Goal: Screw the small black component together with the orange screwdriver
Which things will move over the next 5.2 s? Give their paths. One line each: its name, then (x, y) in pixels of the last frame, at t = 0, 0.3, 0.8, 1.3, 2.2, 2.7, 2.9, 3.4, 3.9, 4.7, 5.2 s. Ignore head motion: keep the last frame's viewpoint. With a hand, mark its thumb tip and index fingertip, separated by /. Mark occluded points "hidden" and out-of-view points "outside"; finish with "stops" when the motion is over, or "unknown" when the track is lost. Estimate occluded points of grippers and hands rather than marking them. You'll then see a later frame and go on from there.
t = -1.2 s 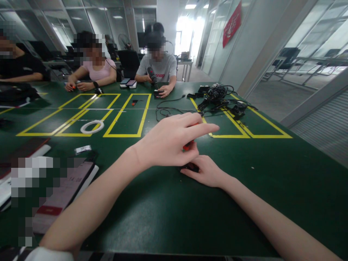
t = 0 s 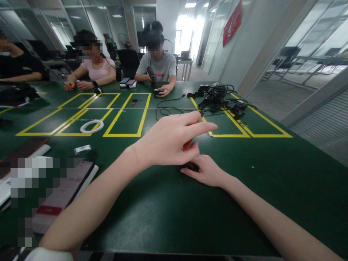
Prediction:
left hand: (195, 140)/(214, 129) (194, 138)/(214, 129) (193, 137)/(214, 129) (192, 141)/(216, 130) (193, 139)/(215, 130) (192, 139)/(216, 130) (193, 140)/(215, 130) (193, 138)/(215, 129) (192, 138)/(216, 130) (192, 140)/(216, 132) (198, 125)/(208, 142)

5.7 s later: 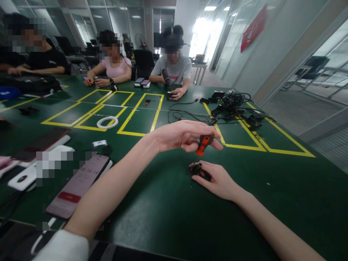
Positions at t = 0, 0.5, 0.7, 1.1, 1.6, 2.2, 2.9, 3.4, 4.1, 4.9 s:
left hand: (217, 135)/(218, 141) (226, 132)/(219, 141) (223, 126)/(218, 140) (227, 135)/(221, 140) (223, 131)/(227, 132) (224, 130)/(219, 134) (232, 134)/(220, 141) (226, 135)/(205, 133) (205, 142)/(213, 137) (208, 144)/(235, 132)
right hand: (191, 176)/(189, 170) (196, 172)/(191, 161) (194, 173)/(191, 167) (193, 174)/(190, 169) (193, 173)/(189, 168) (193, 173)/(190, 170) (193, 173)/(190, 168) (192, 176)/(191, 170) (193, 173)/(193, 172) (194, 176)/(198, 175)

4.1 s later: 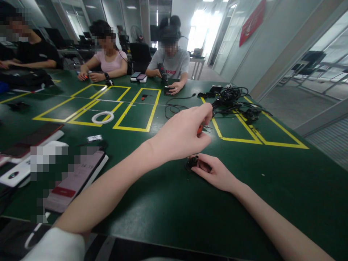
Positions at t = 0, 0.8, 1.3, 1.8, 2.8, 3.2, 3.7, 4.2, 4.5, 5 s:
orange and black screwdriver: (200, 132) (201, 141) (202, 143) (205, 145) (201, 141) (202, 141) stops
left hand: (201, 134)/(210, 129) (204, 136)/(231, 123) (206, 138)/(232, 129) (207, 141)/(236, 134) (204, 142)/(241, 124) (204, 142)/(238, 127) (207, 141)/(236, 128) (207, 141)/(233, 130) stops
right hand: (190, 167)/(190, 165) (191, 170)/(195, 169) (191, 170)/(195, 168) (191, 169)/(199, 171) (189, 170)/(193, 168) stops

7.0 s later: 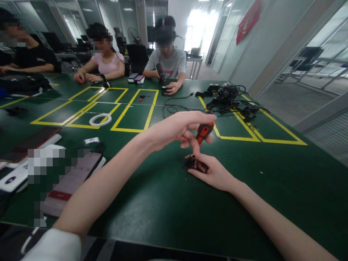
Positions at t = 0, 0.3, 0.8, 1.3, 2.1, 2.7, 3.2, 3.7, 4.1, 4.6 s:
left hand: (217, 122)/(213, 131) (211, 124)/(209, 126) (209, 122)/(208, 131) (211, 114)/(206, 126) (220, 125)/(215, 132) (221, 128)/(217, 127) (218, 127)/(213, 124) (220, 126)/(209, 128) (216, 116)/(206, 135) (213, 114)/(206, 134)

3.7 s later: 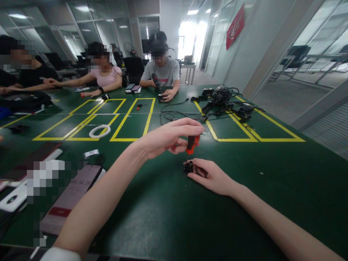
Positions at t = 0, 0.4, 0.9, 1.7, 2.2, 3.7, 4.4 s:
left hand: (211, 132)/(203, 134) (206, 123)/(200, 141) (204, 121)/(200, 140) (212, 131)/(204, 141) (209, 130)/(204, 140) (209, 129)/(203, 142) (209, 124)/(202, 143)

